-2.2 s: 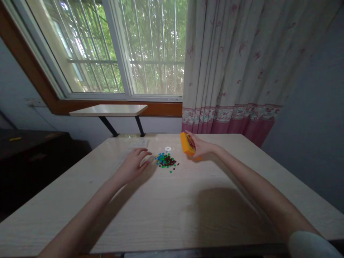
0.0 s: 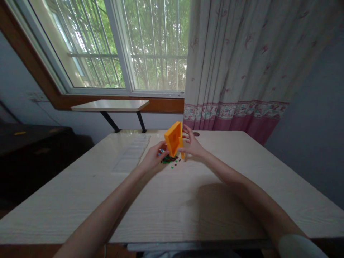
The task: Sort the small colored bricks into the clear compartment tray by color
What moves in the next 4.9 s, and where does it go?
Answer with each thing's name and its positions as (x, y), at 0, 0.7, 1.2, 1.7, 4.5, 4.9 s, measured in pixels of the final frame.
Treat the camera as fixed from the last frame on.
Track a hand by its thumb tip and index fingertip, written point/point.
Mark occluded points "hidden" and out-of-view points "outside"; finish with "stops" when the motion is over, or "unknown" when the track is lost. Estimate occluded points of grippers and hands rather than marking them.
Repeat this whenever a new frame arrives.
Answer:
orange plastic case with yellow label: (174, 140) (117, 165) (113, 177) (109, 189) (112, 181) (112, 181)
pile of small colored bricks: (169, 158) (169, 158) (165, 156) (161, 157) (163, 154) (163, 154)
left hand: (169, 151)/(170, 144) (105, 157)/(108, 153) unknown
right hand: (177, 151)/(184, 125) (168, 163)/(169, 138) (165, 170)/(165, 146) (157, 167)/(151, 151) unknown

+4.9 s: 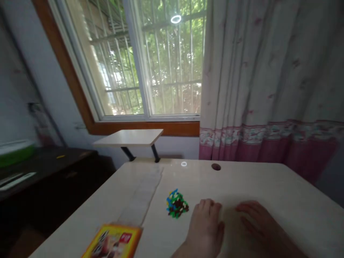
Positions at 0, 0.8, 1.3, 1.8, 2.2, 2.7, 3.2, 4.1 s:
right hand: (242, 219)/(236, 212) (243, 221)/(237, 200) (240, 226)/(236, 202) (239, 235)/(237, 207) (240, 237)/(237, 207) unknown

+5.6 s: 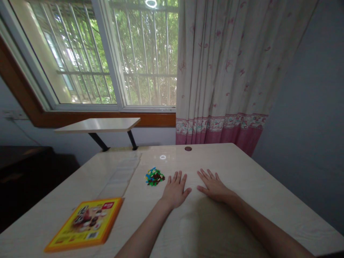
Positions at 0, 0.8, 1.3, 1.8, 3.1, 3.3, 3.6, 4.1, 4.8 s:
pile of small colored bricks: (154, 177) (154, 177) (156, 177) (158, 176) (184, 191) (186, 195) (189, 200) (191, 202) (184, 204)

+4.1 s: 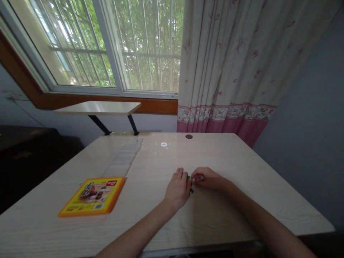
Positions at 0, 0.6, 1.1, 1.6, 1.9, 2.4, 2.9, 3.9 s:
orange plastic case with yellow label: (94, 196) (94, 196) (94, 195) (127, 181) (155, 160) (159, 158) (158, 159) (158, 156)
left hand: (191, 180)/(189, 175) (166, 170)/(163, 171) (122, 187)/(104, 174) (140, 180)/(132, 161) (170, 161)/(157, 149) (156, 167)/(152, 155) (151, 167)/(146, 153) (146, 171)/(143, 172)
right hand: (196, 182)/(192, 180) (195, 178)/(192, 179) (194, 178)/(192, 179) (194, 178)/(191, 179) (194, 178)/(192, 179) (191, 170)/(190, 172) (169, 170)/(163, 153) (169, 148)/(172, 147)

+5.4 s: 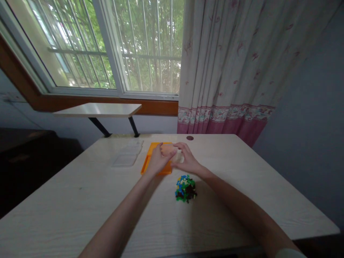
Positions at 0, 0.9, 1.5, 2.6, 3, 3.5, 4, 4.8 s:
clear plastic hinged box: (172, 153) (168, 158) (167, 160) (176, 156) (179, 158) (182, 160) stops
left hand: (174, 151)/(164, 144) (170, 157)/(165, 151) (170, 157)/(165, 151) (169, 160)/(168, 151) (174, 165)/(172, 154) (169, 174)/(169, 166) (170, 172)/(173, 168) (169, 172)/(173, 168)
right hand: (172, 166)/(174, 147) (172, 165)/(168, 158) (171, 164)/(169, 163) (191, 146)/(187, 144) (186, 169)/(191, 147) (191, 172)/(193, 150) (188, 174)/(190, 151) (188, 175)/(190, 152)

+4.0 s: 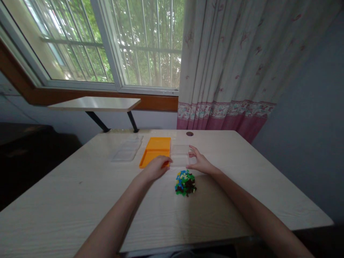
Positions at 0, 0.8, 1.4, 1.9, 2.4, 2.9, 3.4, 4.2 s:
clear plastic hinged box: (124, 154) (124, 154) (124, 154) (126, 147) (181, 156) (179, 152) (182, 156) (184, 155)
left hand: (169, 167)/(172, 162) (168, 167)/(172, 163) (142, 147)/(137, 144) (137, 146)/(121, 142) (184, 159)/(175, 147) (180, 158)/(176, 147) (184, 163)/(178, 148) (179, 164)/(176, 152)
right hand: (187, 168)/(190, 146) (187, 169)/(190, 147) (189, 168)/(192, 146) (194, 160)/(195, 144) (181, 169)/(183, 151) (186, 164)/(186, 152) (186, 167)/(181, 153) (200, 147)/(196, 144)

